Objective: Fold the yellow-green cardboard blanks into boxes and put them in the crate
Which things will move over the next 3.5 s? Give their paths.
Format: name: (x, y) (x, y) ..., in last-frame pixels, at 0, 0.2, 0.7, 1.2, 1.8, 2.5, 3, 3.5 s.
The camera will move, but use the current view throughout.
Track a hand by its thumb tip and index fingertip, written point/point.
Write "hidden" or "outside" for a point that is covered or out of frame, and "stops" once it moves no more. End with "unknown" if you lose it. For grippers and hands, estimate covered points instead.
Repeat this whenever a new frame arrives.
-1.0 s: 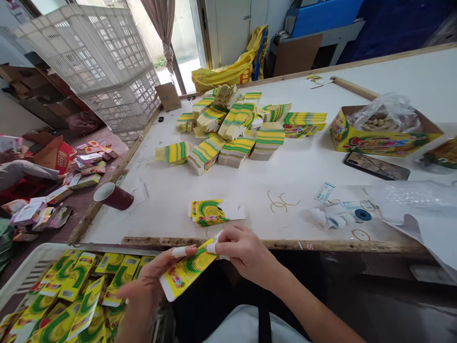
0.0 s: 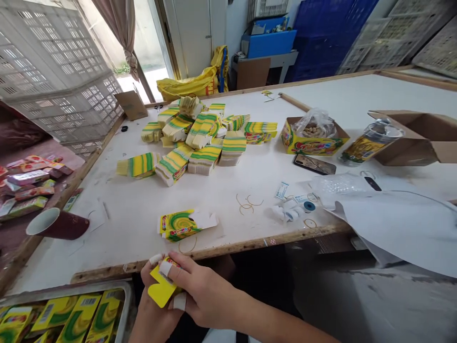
yellow-green cardboard box: (164, 283) (165, 291) (174, 286) (167, 285) (84, 342) hidden hidden hidden
yellow-green cardboard box: (181, 224) (181, 224) (181, 224) (181, 224) (177, 228) (183, 226) (182, 210) (149, 220)
left hand: (179, 284)/(164, 262) (177, 293)/(166, 271) (173, 300)/(169, 260) (172, 295)/(164, 256) (106, 331)/(99, 318) (186, 248)/(182, 219) (161, 231)/(147, 213) (129, 225)/(160, 219)
right hand: (169, 305)/(156, 269) (171, 307)/(156, 286) (192, 290)/(167, 288) (178, 296)/(156, 279) (195, 233)/(188, 221) (207, 232)/(191, 225) (207, 228)/(202, 211) unknown

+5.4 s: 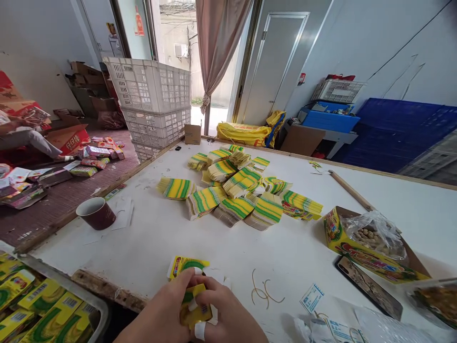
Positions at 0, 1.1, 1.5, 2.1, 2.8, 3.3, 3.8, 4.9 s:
yellow-green cardboard box: (194, 307) (80, 306) (49, 306) stops
yellow-green cardboard box: (189, 267) (191, 268) (190, 269) (178, 275) (196, 281) (195, 281) (199, 306) (195, 293)
right hand: (202, 325)/(187, 319) (216, 298)/(202, 279) (215, 297)/(201, 279) (194, 300)/(198, 282) (206, 289)/(202, 286) (202, 292)/(209, 265) unknown

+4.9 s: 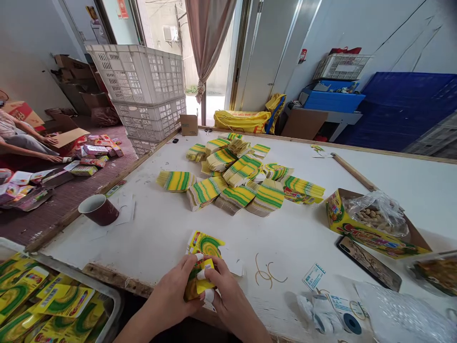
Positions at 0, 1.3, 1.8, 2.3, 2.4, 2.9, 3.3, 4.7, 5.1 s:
yellow-green cardboard box: (199, 279) (62, 302) (62, 302) (62, 302) (62, 302) (62, 302) (62, 302) hidden hidden
yellow-green cardboard box: (208, 245) (207, 249) (204, 251) (180, 269) (190, 270) (190, 284) (201, 298) hidden (38, 317)
left hand: (193, 296)/(204, 264) (144, 286)/(141, 272) (191, 279)/(190, 262) (175, 267)/(188, 257) (190, 273)/(191, 260) (193, 299)/(197, 260) (195, 315)/(205, 274) unknown
right hand: (209, 289)/(199, 283) (223, 267)/(213, 248) (216, 268)/(216, 250) (181, 300)/(190, 278) (193, 287)/(197, 276) (207, 285)/(196, 276) (205, 277)/(198, 256) (223, 269)/(212, 253) (208, 274)/(215, 254)

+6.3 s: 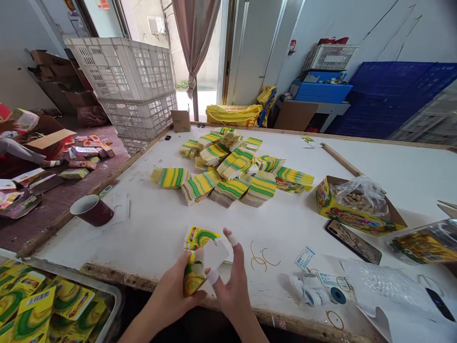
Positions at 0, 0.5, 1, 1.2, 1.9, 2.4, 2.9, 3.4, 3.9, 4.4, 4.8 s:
yellow-green cardboard box: (195, 272) (200, 279) (194, 277) (191, 273) (133, 299) (87, 319) stops
yellow-green cardboard box: (203, 238) (203, 238) (203, 238) (203, 238) (203, 241) (194, 245) (181, 262) (186, 272) (202, 284) (192, 269) (191, 274)
left hand: (200, 291)/(200, 261) (199, 293)/(200, 260) (190, 290)/(193, 261) (189, 289)/(194, 258) unknown
right hand: (207, 269)/(217, 237) (198, 274)/(192, 252) (207, 286)/(187, 283) (210, 288)/(186, 280) (215, 259)/(210, 243) (201, 264)/(207, 244) (183, 285)/(189, 268) (209, 267)/(198, 276) (201, 273)/(191, 254) (198, 284)/(183, 260) (210, 281)/(192, 268)

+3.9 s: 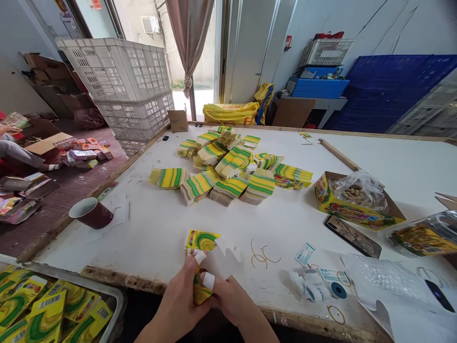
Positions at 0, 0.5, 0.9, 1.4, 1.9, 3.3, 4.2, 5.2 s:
yellow-green cardboard box: (202, 284) (192, 269) (191, 275) (173, 261) (57, 312) stops
yellow-green cardboard box: (203, 241) (203, 241) (203, 241) (203, 241) (203, 244) (180, 263) (203, 283) (189, 279)
left hand: (206, 292)/(203, 258) (198, 278)/(192, 248) (190, 283)/(188, 262) (172, 274)/(167, 256) (134, 295)/(129, 281) unknown
right hand: (201, 273)/(191, 254) (199, 284)/(183, 260) (211, 280)/(192, 268) (196, 277)/(200, 242) (218, 259)/(210, 241) (187, 282)/(191, 272) unknown

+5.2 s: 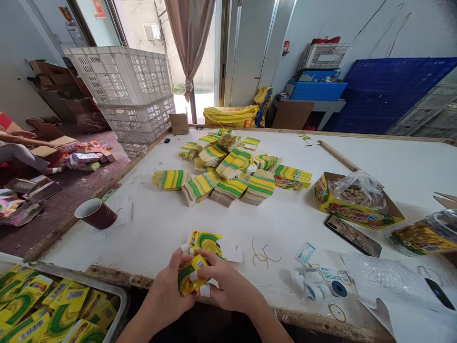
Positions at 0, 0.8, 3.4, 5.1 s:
yellow-green cardboard box: (192, 275) (76, 296) hidden hidden
yellow-green cardboard box: (207, 242) (207, 246) (200, 280) hidden
left hand: (188, 287)/(186, 252) (101, 287)/(85, 283) (205, 302)/(196, 267) (57, 336)/(54, 314)
right hand: (213, 290)/(191, 287) (224, 258)/(216, 245) (207, 282)/(200, 265) unknown

